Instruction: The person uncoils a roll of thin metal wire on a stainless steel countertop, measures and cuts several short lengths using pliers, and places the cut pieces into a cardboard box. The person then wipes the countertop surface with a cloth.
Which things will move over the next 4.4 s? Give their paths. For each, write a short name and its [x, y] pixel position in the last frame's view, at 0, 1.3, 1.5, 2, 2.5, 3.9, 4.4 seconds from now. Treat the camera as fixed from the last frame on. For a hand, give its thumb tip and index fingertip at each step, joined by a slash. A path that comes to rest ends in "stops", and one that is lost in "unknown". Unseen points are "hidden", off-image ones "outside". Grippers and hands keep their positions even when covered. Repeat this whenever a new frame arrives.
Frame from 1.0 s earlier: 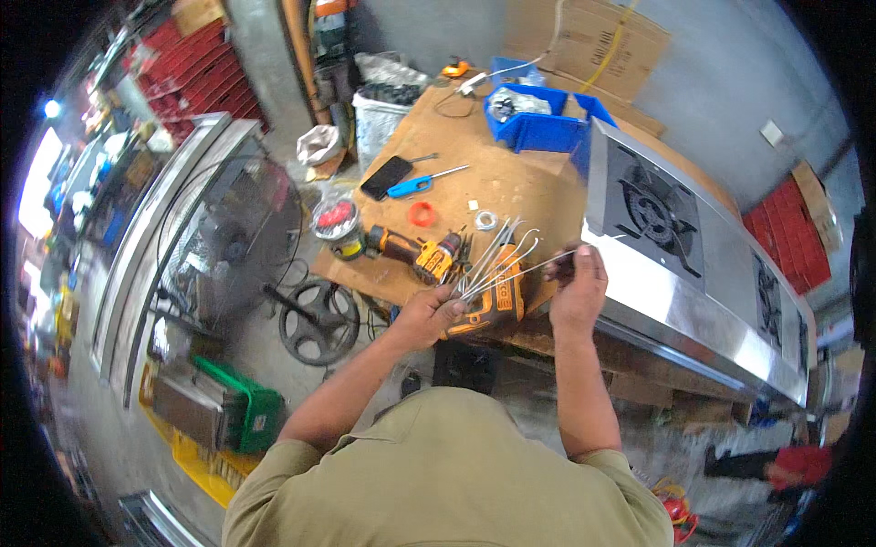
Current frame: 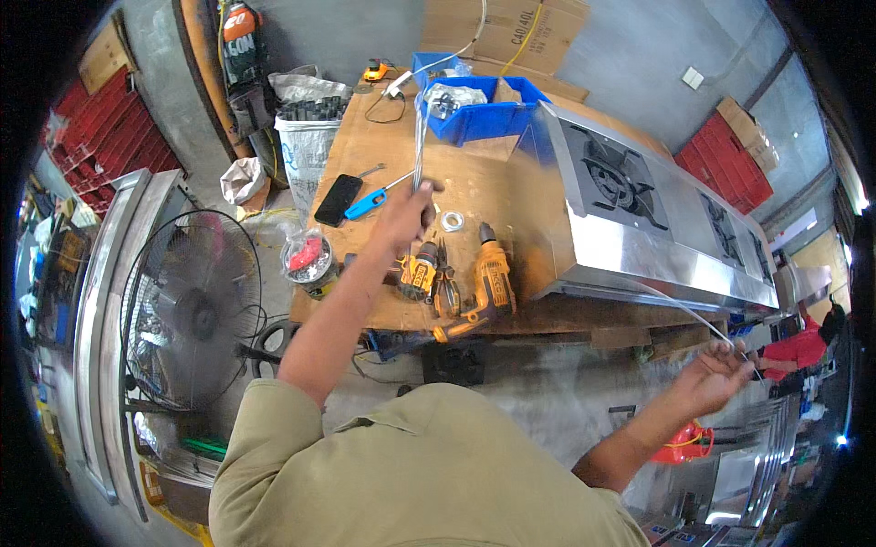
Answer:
single thin metal wire: [701, 320] [609, 398] [629, 391] [675, 389] [679, 372] [671, 361] [672, 361]
left hand: [429, 185]/[440, 194] [441, 200]/[439, 196] [515, 335]/[511, 329] [488, 374]/[480, 373] [620, 326]/[608, 316] [666, 296]/[659, 282] [666, 295]/[658, 280]
right hand: [748, 367]/[750, 348] [609, 399]/[609, 397] [631, 381]/[631, 378] [674, 340]/[670, 337] [669, 329]/[665, 331] [664, 329]/[658, 330] [668, 322]/[661, 319]

